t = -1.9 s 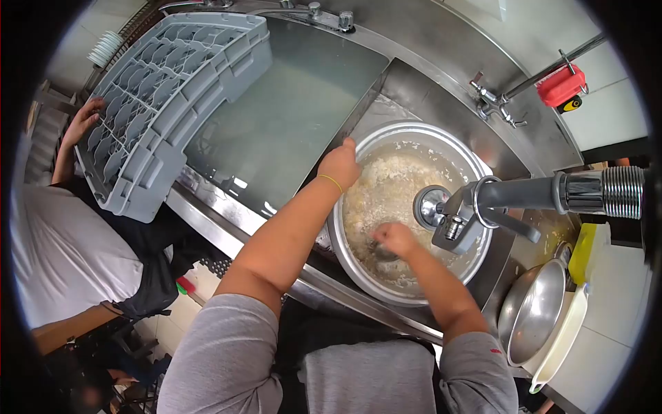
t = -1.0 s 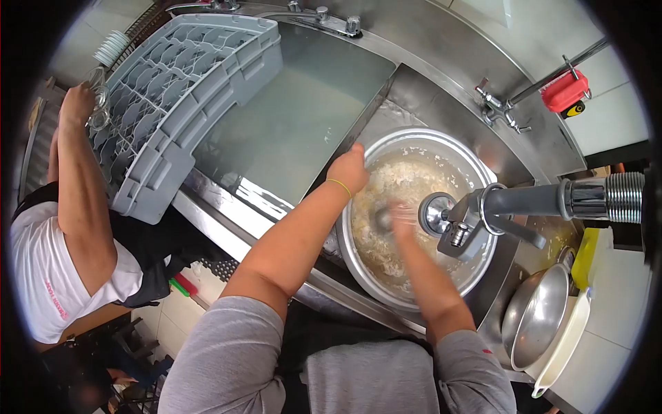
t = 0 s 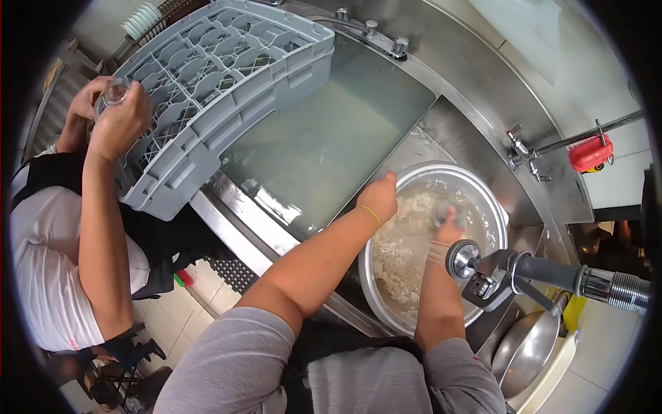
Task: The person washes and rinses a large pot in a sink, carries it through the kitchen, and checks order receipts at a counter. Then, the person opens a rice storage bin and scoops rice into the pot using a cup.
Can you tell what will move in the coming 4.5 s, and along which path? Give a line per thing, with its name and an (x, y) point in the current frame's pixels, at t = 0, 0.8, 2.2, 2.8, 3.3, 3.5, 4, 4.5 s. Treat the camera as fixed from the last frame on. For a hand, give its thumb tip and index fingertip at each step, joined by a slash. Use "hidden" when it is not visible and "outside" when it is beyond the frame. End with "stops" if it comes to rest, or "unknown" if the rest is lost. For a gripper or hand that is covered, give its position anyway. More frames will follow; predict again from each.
small round metal sink strainer: (446, 215) (477, 202) (481, 243) (449, 294) (419, 308) (452, 302) (420, 306) (457, 303)
left hand: (387, 197)/(387, 186) (389, 197)/(389, 184) (381, 295)/(370, 284) (382, 295)/(375, 290) (388, 277)/(381, 270) (391, 274)/(380, 266) (397, 288)/(384, 277) (406, 288)/(385, 276)
right hand: (448, 204)/(455, 210) (478, 201)/(482, 200) (467, 263)/(470, 259) (449, 291)/(452, 292) (431, 293)/(434, 296) (448, 290)/(450, 296) (424, 294)/(428, 299) (455, 293)/(454, 298)

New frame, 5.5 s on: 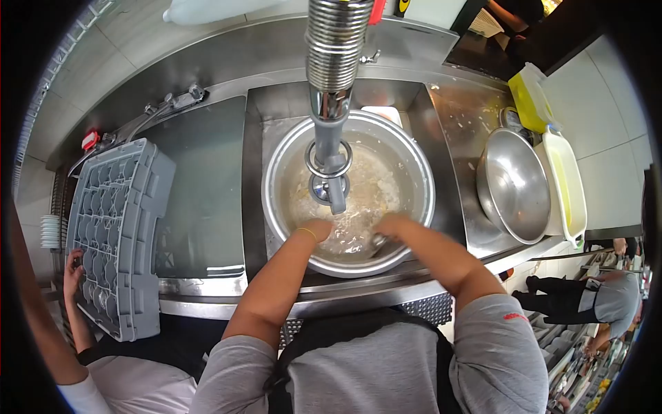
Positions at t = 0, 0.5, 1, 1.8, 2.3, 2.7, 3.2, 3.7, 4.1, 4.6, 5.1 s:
large metal pot: (349, 195) (346, 195) (344, 195) (334, 197) (334, 193) (334, 193) (334, 193) (334, 193) (334, 193) (328, 197) (342, 193)
small round metal sink strainer: (380, 239) (344, 250) (323, 246) (333, 253) (331, 216) (318, 194) (359, 189) (425, 182) (416, 241) (416, 241) (406, 197)
left hand: (332, 226)/(324, 227) (336, 213)/(322, 223) (326, 215)/(319, 226) (316, 248)/(311, 247) (311, 214)/(299, 207) (297, 192)/(291, 198) (288, 183)/(289, 185) (316, 162)/(324, 169) (291, 228)/(275, 215) (259, 212)/(246, 209) (288, 196)/(274, 186)
right hand: (369, 230)/(381, 234) (344, 235)/(355, 249) (326, 231)/(329, 246) (329, 242)/(330, 249) (338, 204)/(345, 190) (321, 186)/(333, 172) (303, 220)/(307, 199) (423, 195)/(429, 183) (415, 201)/(415, 198) (409, 211)/(409, 201) (404, 195)/(406, 190)

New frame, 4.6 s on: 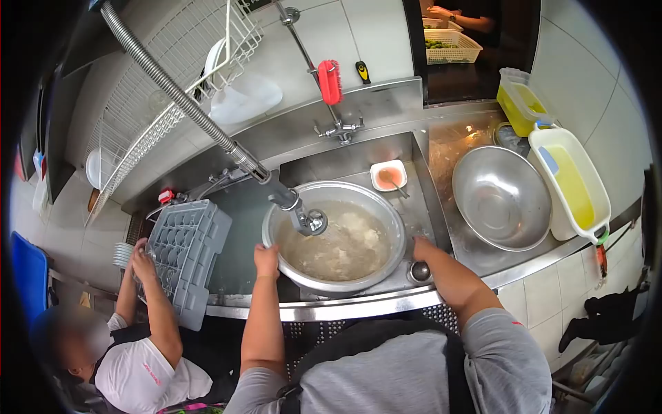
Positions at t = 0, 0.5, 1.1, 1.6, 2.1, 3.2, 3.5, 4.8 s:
large metal pot: (334, 238) (328, 230) (292, 225) (274, 207) (286, 211) (328, 235) stops
small round metal sink strainer: (419, 272) (401, 233) (359, 222) (359, 222) (359, 222) hidden hidden hidden
red scrub brush: (329, 82) (329, 82) (329, 82) (329, 82) (329, 82) (329, 82) (329, 82) (350, 56)
left hand: (276, 245)/(269, 244) (280, 229)/(273, 223) (271, 210)/(266, 205) (272, 174)/(266, 178) (290, 173)/(281, 177) (310, 239)/(307, 231) (317, 210)/(319, 207) (301, 211)/(312, 206)
right hand: (412, 246)/(414, 238) (409, 233)/(412, 228) (341, 248)/(343, 243) (325, 240)/(326, 239) (327, 231)/(335, 231) (312, 192)/(307, 195) (310, 217)/(298, 213) (338, 64)/(339, 60)

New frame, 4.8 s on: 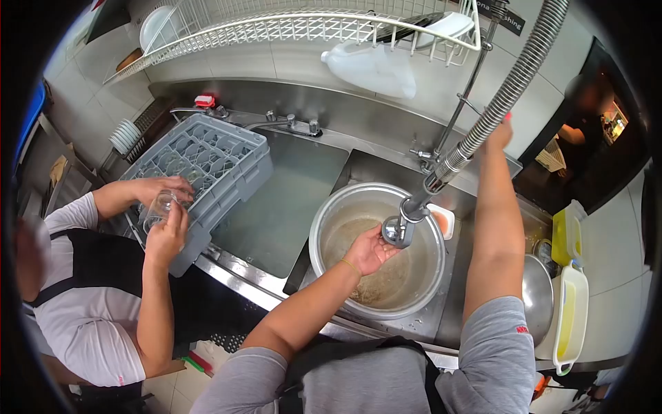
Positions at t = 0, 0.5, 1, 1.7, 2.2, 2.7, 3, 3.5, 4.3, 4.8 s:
large metal pot: (378, 252) (377, 250) (390, 261) (387, 256) (389, 245) (387, 245) (382, 242) (385, 248) (388, 253) (392, 255)
red scrub brush: (506, 118) (412, 248) (415, 290) (370, 204) (359, 212) (417, 216) (345, 259) (359, 284) (411, 299) (403, 265)
left hand: (382, 225)/(395, 227) (323, 235)/(320, 210) (335, 257)/(332, 229) (333, 227)/(328, 235) (338, 216)/(331, 222) (337, 215)/(331, 221) (331, 212)/(325, 220) (332, 210)/(329, 220) (336, 233)/(326, 224) (336, 236)/(329, 226)
right hand: (492, 116)/(494, 112) (407, 254)/(407, 238) (404, 288)/(418, 282) (358, 207)/(365, 201) (351, 209)/(356, 205) (398, 203)/(407, 201) (336, 253)/(339, 239) (342, 263)/(344, 264) (404, 289)/(404, 288) (419, 287)/(421, 286)

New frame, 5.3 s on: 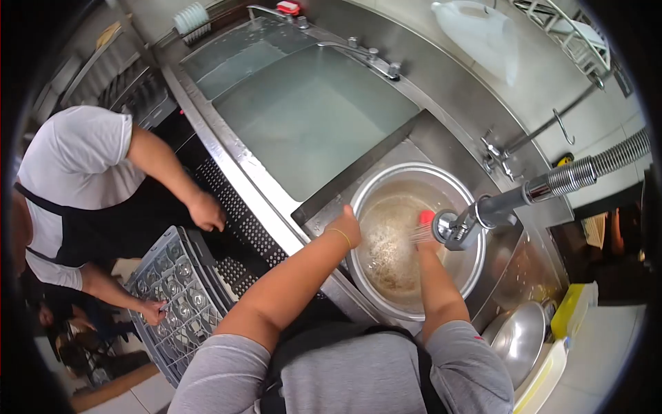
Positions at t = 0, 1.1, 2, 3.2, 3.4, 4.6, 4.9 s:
red scrub brush: (426, 219) (434, 198) (411, 259) (537, 278) stops
blue sponge: hidden hidden hidden (542, 356) (536, 336) (445, 176) (424, 168)
left hand: (354, 233)/(343, 203) (359, 240)/(344, 197) (404, 228)/(399, 214) (429, 224)/(430, 228) (423, 225)/(426, 229) (370, 193)/(368, 173) (372, 193)/(369, 175)
right hand: (418, 220)/(424, 217) (421, 207)/(421, 204) (424, 228)/(417, 230) (540, 357)/(554, 360) (542, 348)/(553, 349) (446, 184)/(447, 167) (427, 175)/(427, 158)

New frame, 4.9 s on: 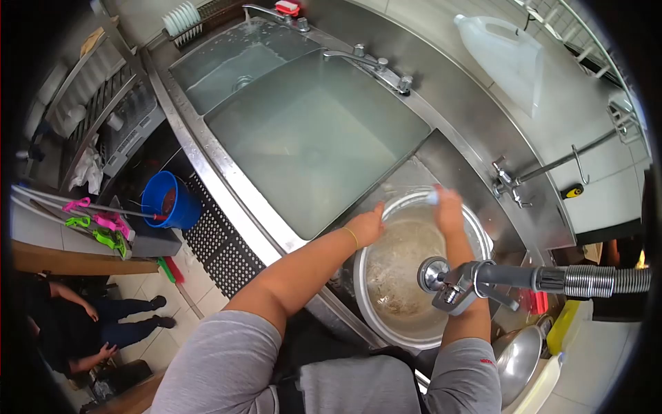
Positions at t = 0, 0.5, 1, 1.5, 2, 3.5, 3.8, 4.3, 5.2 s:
blue sponge: (434, 197) (426, 329) (373, 223) (367, 261) (361, 286) (374, 299) (383, 245) (377, 239) hidden
left hand: (382, 226)/(379, 205) (382, 224)/(372, 216) (371, 199)/(382, 228) (375, 216)/(360, 208) (371, 220)/(359, 205) (369, 260)/(357, 244) (380, 258)/(367, 243) (370, 270)/(359, 251) (369, 284)/(360, 269)
right hand: (437, 204)/(439, 187) (427, 336)/(441, 322) (368, 233)/(383, 217) (367, 292)/(368, 287) (362, 289)/(364, 282) (378, 300)/(368, 295) (377, 256)/(366, 255) (369, 249)/(361, 246) (362, 257)/(358, 253)

